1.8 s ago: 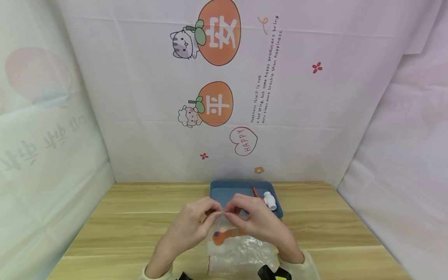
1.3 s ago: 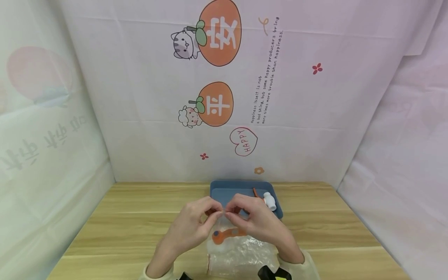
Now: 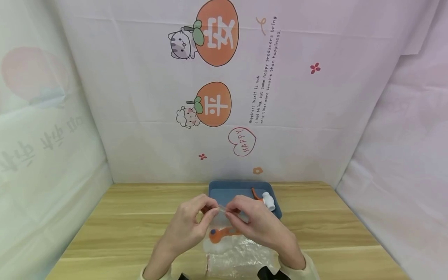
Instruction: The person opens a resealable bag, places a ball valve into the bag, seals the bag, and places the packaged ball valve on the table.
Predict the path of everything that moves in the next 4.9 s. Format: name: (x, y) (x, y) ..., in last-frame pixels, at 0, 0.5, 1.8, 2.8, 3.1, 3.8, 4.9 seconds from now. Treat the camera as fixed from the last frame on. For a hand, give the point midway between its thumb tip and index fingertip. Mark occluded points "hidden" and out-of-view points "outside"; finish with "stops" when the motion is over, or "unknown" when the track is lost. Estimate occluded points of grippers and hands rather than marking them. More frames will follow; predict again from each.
clear zip bag containing a white and orange ball valve: (223, 236) (226, 237) (220, 240) (215, 237) (213, 237) (211, 236) (208, 234)
left hand: (223, 212) (228, 215) (225, 216) (219, 212) (218, 211) (216, 211) (208, 207)

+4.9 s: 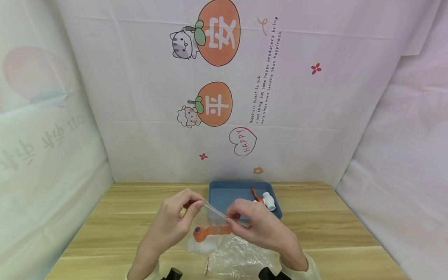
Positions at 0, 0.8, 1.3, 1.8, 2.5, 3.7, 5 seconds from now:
clear zip bag containing a white and orange ball valve: (209, 233) (206, 229) (204, 228) (203, 227) (201, 225) (163, 235) (136, 252)
left hand: (209, 206) (203, 203) (199, 202) (197, 201) (193, 198) (143, 220) (117, 229)
right hand: (232, 223) (232, 221) (235, 222) (236, 221) (237, 220) (188, 214) (159, 229)

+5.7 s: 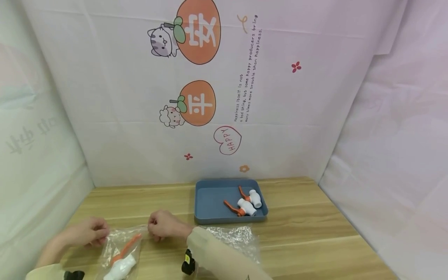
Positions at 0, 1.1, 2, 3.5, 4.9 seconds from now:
empty clear zip bag: (233, 246) (233, 246) (233, 246) (210, 261) (192, 204)
left hand: (111, 235) (135, 217) (185, 230) (199, 239) (218, 211)
right hand: (153, 229) (167, 237) (200, 242) (208, 243) (213, 199)

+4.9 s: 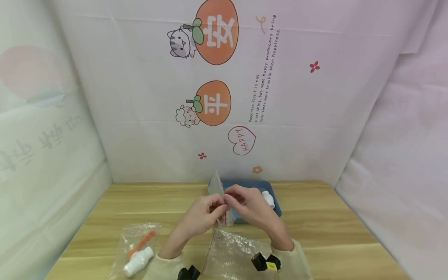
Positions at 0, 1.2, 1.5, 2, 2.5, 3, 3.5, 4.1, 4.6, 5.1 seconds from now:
empty clear zip bag: (221, 201) (225, 206) (225, 202) (220, 195) (234, 200) (236, 202) (237, 205) (231, 211) (231, 210) (238, 202)
left hand: (233, 211) (229, 220) (226, 214) (232, 208) (225, 210) (224, 214) (225, 217) (224, 217) stops
right hand: (227, 198) (232, 207) (232, 204) (231, 201) (231, 205) (230, 208) (231, 211) (233, 213) (235, 209) (239, 198)

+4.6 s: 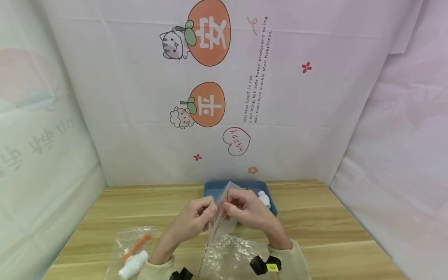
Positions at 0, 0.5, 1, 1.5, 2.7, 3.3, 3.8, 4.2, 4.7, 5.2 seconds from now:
empty clear zip bag: (225, 211) (233, 202) (233, 203) (231, 206) (236, 202) (229, 204) (226, 204) (225, 203) (223, 202) (218, 203)
left hand: (217, 214) (216, 215) (215, 221) (206, 223) (219, 220) (227, 204) (226, 199) (229, 202) (228, 196) (224, 194)
right hand: (230, 210) (233, 198) (241, 194) (244, 196) (246, 187) (237, 190) (236, 188) (241, 183) stops

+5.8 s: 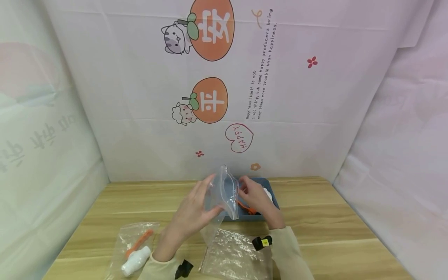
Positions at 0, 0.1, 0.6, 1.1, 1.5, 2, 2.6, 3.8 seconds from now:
empty clear zip bag: (220, 201) (220, 201) (222, 203) (222, 203) (222, 203) (220, 203) (219, 203) (223, 210)
white ball valve with orange handle: (252, 209) (252, 209) (252, 209) (252, 209) (259, 207) (254, 205) (256, 206) (261, 192)
left hand: (225, 192) (225, 193) (227, 194) (227, 195) (226, 194) (225, 194) (224, 192) (229, 201)
right hand: (241, 187) (240, 190) (235, 194) (235, 205) (240, 203) (245, 199) (249, 194) (265, 170)

